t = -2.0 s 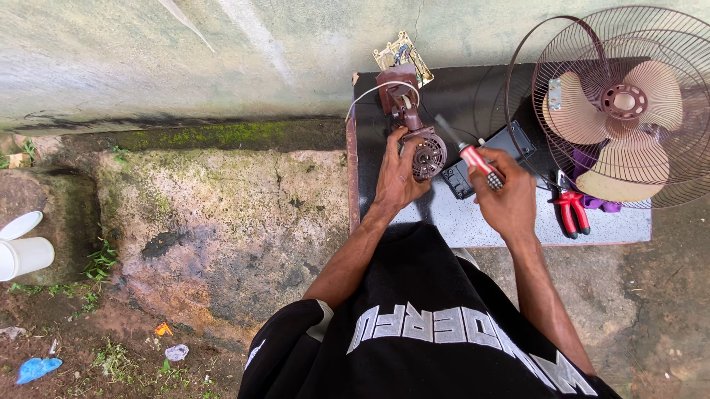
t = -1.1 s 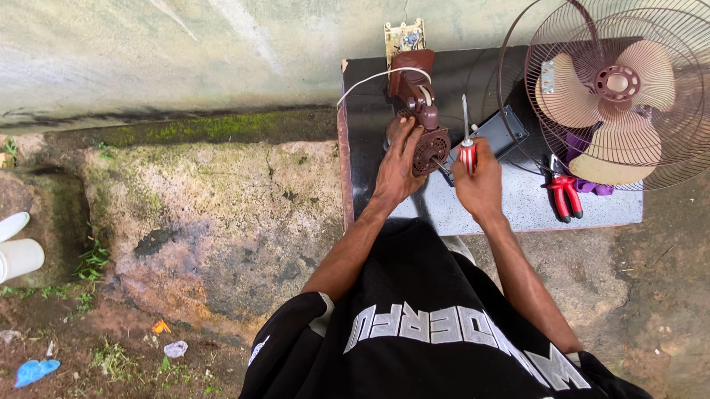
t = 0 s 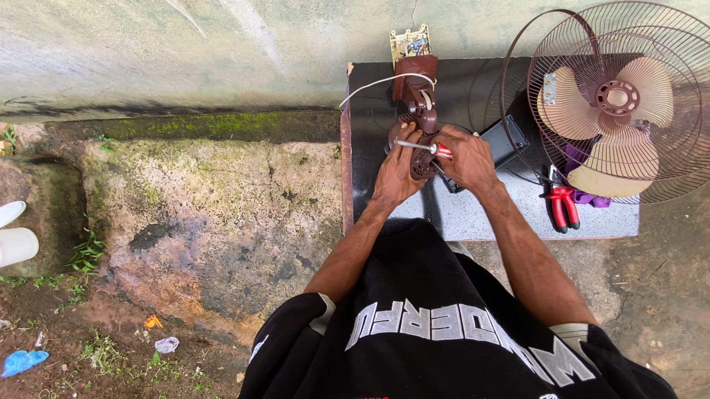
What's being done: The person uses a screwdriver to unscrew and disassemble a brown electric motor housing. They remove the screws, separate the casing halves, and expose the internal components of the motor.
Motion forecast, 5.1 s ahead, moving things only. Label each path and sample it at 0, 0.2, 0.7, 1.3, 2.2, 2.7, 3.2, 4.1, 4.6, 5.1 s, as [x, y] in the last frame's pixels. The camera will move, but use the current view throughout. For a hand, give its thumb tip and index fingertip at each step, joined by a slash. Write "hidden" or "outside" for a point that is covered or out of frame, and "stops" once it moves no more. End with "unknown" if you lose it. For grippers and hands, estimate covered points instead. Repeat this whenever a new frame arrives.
red and white screwdriver: [436, 150] [435, 155] [441, 168] [443, 161] [442, 182] [437, 187] [433, 188] [438, 188] [441, 187] [440, 194]
left hand: [432, 175]/[419, 129] [433, 173]/[419, 129] [426, 183]/[412, 126] [426, 186]/[408, 124] [427, 182]/[400, 122] [428, 178]/[398, 119] [428, 175]/[394, 119] [425, 178]/[406, 123] [426, 177]/[409, 120] [419, 177]/[422, 130]
right hand: [441, 154]/[436, 141] [438, 156]/[435, 143] [442, 168]/[440, 155] [435, 165]/[437, 154] [445, 190]/[443, 175] [440, 197]/[438, 177] [440, 200]/[436, 181] [439, 192]/[434, 180] [444, 183]/[438, 175] [447, 193]/[436, 182]

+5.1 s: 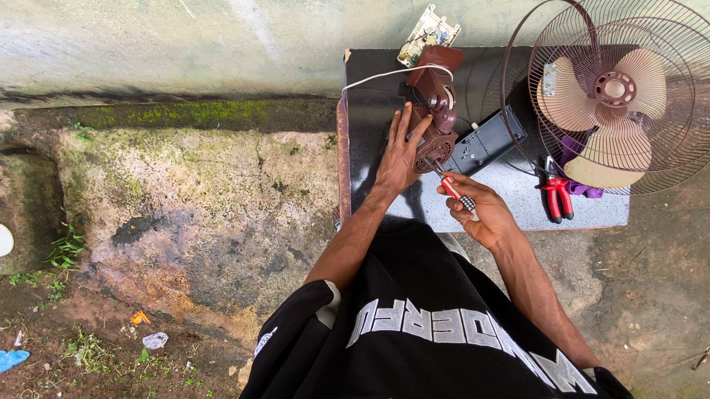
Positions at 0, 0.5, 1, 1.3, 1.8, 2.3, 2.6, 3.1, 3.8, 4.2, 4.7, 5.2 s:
brown fan motor assembly: [437, 125] [429, 126] [430, 116] [435, 115] stops
red and white screwdriver: [449, 186] [450, 185] [455, 177] [463, 163] [463, 165] [463, 172] [461, 171] [464, 168] [463, 168] [470, 168] [463, 179] [464, 175]
left hand: [424, 168]/[429, 120] [426, 162]/[417, 120] [433, 157]/[422, 112] [438, 155]/[428, 110] [439, 156]/[423, 108] [439, 158]/[424, 110] [436, 158]/[426, 111] [447, 160]/[426, 110] [444, 157]/[427, 110] [444, 158]/[426, 111] [438, 150]/[426, 110] [443, 158]/[426, 111]
right hand: [457, 185]/[445, 174] [449, 184]/[442, 175] [450, 182]/[439, 160] [452, 152]/[468, 148] [461, 172]/[469, 155] [457, 173]/[473, 155] [464, 178]/[475, 161] [456, 181]/[489, 154] [475, 170]/[484, 157] [463, 179]/[488, 142] [466, 182]/[471, 177] [466, 179]/[471, 170]

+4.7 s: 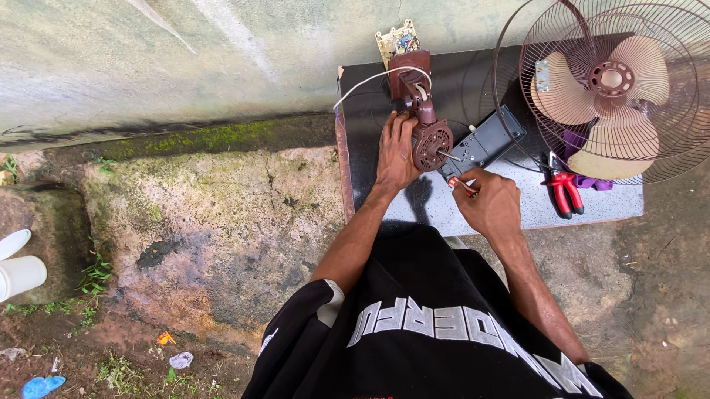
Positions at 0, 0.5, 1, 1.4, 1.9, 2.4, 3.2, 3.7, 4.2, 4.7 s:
red and white screwdriver: [456, 182] [456, 177] [455, 179] [454, 183] [464, 168] [457, 170] [456, 172] [452, 168] [451, 171] [460, 171]
right hand: [458, 184]/[464, 179] [458, 181]/[463, 172] [458, 188]/[461, 177] [462, 189]/[462, 184] [467, 173]/[480, 157] [470, 170]/[478, 164] [450, 167]/[473, 152] [448, 174]/[463, 154] [460, 167]/[467, 157] [463, 180]/[469, 170]

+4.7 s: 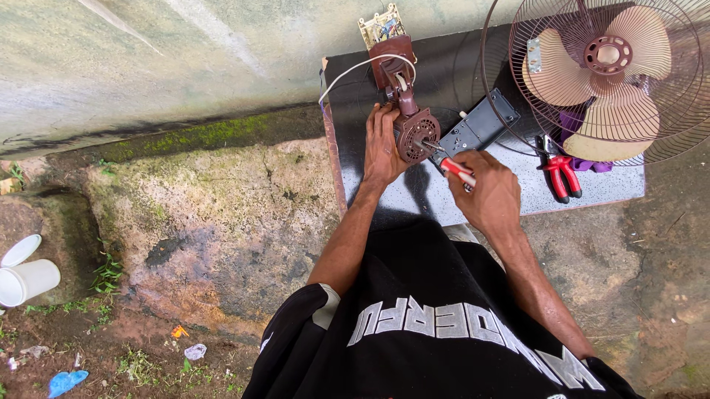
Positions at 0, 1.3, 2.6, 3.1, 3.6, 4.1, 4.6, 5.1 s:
red and white screwdriver: [449, 165] [465, 156] [460, 140] [465, 145] [461, 146] [464, 147] stops
right hand: [453, 175]/[458, 163] [465, 160]/[468, 152] [463, 125]/[467, 122] [454, 160]/[475, 126] [462, 147]/[469, 142] [453, 161]/[471, 127] [464, 143]/[472, 125] [464, 148]/[483, 131]

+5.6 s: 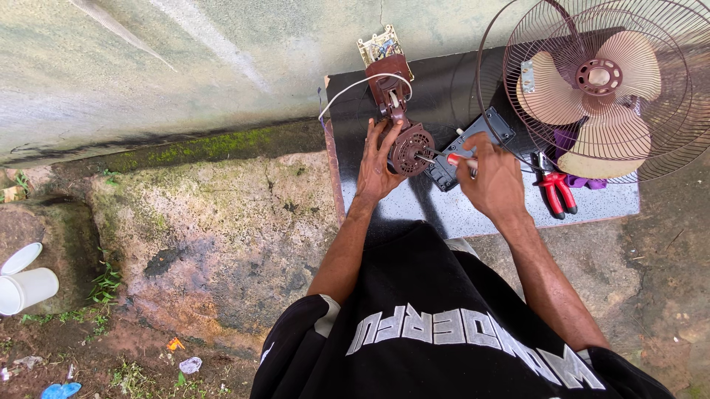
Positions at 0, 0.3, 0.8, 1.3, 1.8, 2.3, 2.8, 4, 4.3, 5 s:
red and white screwdriver: [455, 160] [454, 161] [451, 162] [452, 159] [453, 160] [454, 166] [459, 179] [446, 189] [447, 188] [442, 177]
right hand: [464, 161]/[470, 145] [461, 159]/[470, 144] [459, 164]/[464, 159] [456, 167]/[463, 145] [466, 159]/[469, 156] [454, 171]/[465, 149] [463, 185]/[467, 175] [449, 195]/[452, 187] [449, 197]/[452, 182] [458, 192]/[441, 175]

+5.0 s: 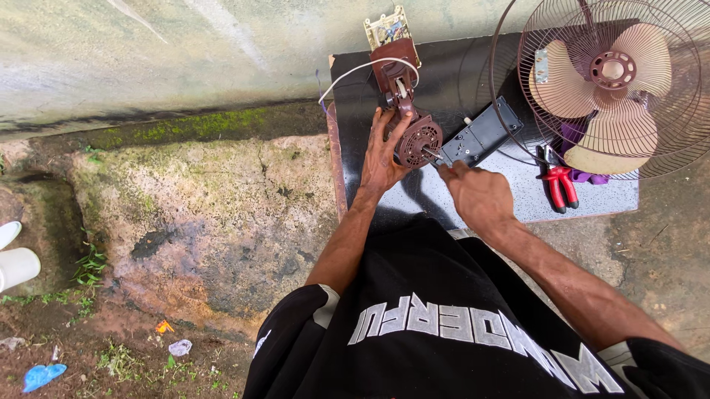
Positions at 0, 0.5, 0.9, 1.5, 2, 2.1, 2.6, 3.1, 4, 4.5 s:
right hand: [463, 184]/[447, 165] [461, 175]/[458, 183] [454, 185]/[455, 166] [440, 187]/[459, 152] [451, 173]/[459, 173] [454, 181]/[447, 166] [446, 175]/[454, 174] [452, 174]/[463, 170] [441, 182]/[465, 159] [452, 174]/[458, 163]

